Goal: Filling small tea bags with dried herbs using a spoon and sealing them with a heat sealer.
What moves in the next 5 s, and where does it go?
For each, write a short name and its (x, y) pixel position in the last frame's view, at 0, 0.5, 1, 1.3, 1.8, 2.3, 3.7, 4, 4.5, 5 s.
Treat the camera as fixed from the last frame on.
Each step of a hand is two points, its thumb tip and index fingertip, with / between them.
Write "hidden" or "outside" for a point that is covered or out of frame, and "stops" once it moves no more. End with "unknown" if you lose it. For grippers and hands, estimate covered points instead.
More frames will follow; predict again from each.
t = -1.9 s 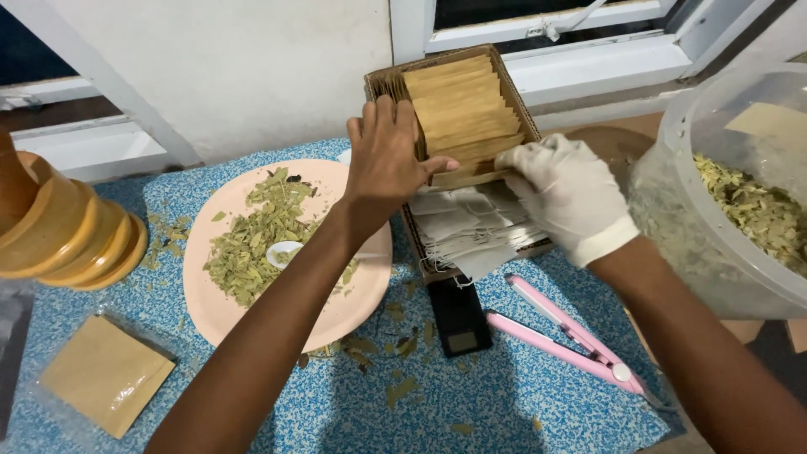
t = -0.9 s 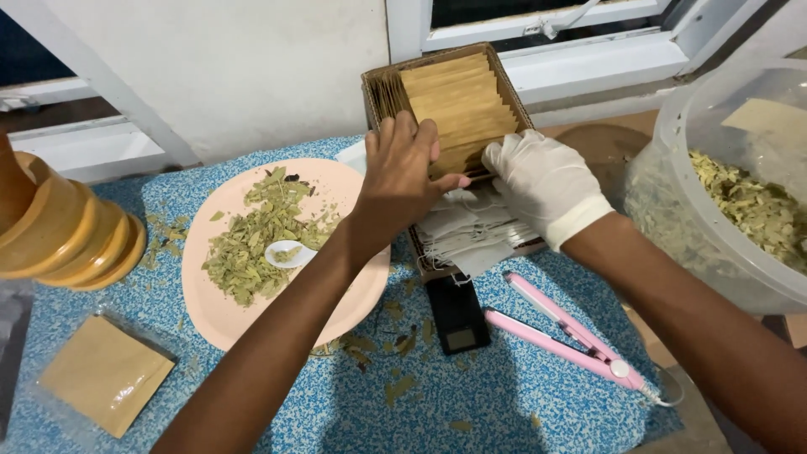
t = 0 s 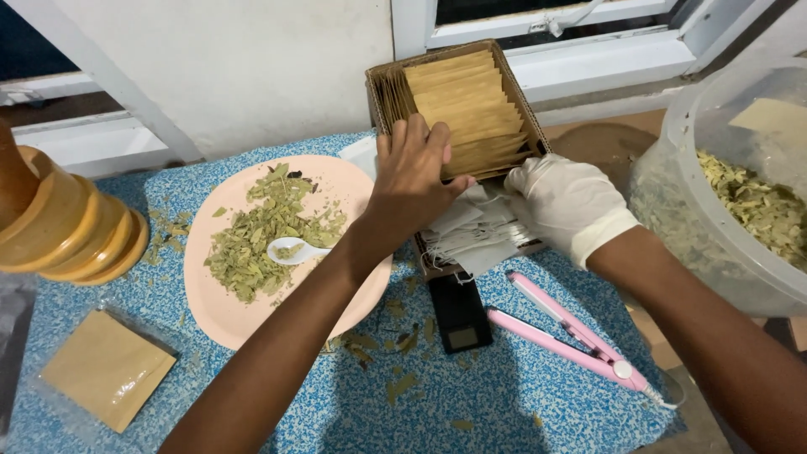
white drawstring tea bag: (507, 198) (514, 182) (431, 260) (346, 292) (344, 321) (336, 331) (336, 319) (332, 327) stops
left hand: (470, 186)/(446, 160) (468, 184)/(448, 167) (386, 234)/(406, 214) (347, 286)/(337, 287) (331, 308)/(328, 300) (338, 318)/(341, 309) (346, 331)/(344, 326) (340, 325)/(345, 319) (332, 319)/(343, 308) (346, 331)/(346, 313)
right hand: (505, 198)/(518, 200) (548, 152)/(562, 176) (456, 229)/(456, 247) (348, 298)/(341, 265) (344, 336)/(358, 331) (357, 332)/(354, 331) (363, 323)/(361, 322) (358, 331)/(361, 332) (365, 322)/(363, 322) (363, 325)/(367, 326)

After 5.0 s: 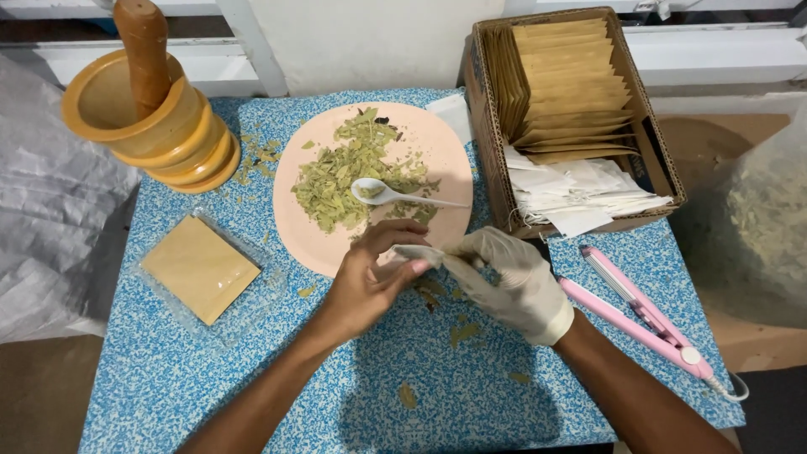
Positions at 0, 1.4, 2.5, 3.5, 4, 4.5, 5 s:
white drawstring tea bag: (414, 257) (416, 259) (423, 255) (435, 269) (426, 259) (434, 266) (445, 271)
left hand: (428, 268)/(429, 252) (425, 265)/(426, 257) (423, 259)/(418, 253) (424, 273)/(422, 275) (423, 263)/(416, 249) (422, 261)/(421, 253) (427, 265)/(429, 260)
right hand: (446, 264)/(450, 265) (446, 264)/(450, 267) (430, 258)/(438, 239) (429, 275)/(445, 271) (438, 262)/(442, 222) (436, 259)/(437, 239) (437, 259)/(442, 243)

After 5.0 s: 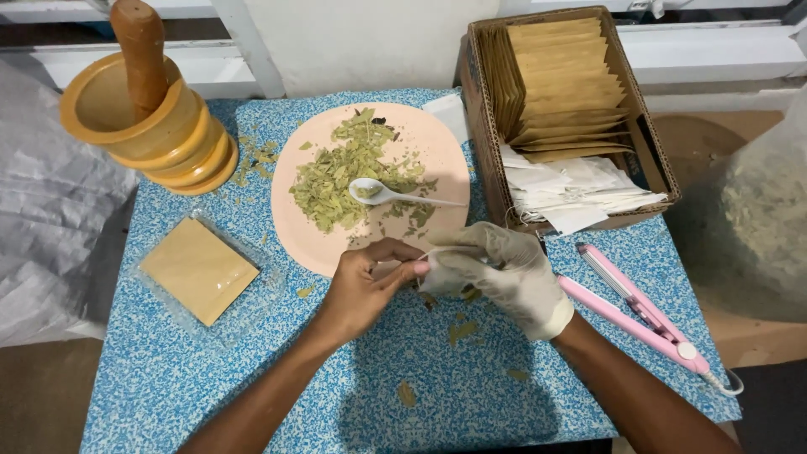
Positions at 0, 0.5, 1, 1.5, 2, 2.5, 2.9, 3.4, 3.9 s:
left hand: (425, 264)/(427, 259) (419, 257)/(426, 256) (428, 266)/(430, 267) (427, 281)/(436, 275) (414, 256)/(414, 242) (436, 274)/(435, 268) (429, 269)/(433, 263) (431, 268)/(433, 267) (434, 272)/(430, 271)
right hand: (434, 257)/(440, 242) (434, 261)/(450, 264) (437, 265)/(445, 252) (457, 244)/(460, 235) (449, 248)/(449, 240) (445, 252)/(444, 242) (428, 273)/(445, 241) (422, 268)/(429, 250) (431, 284)/(437, 254)

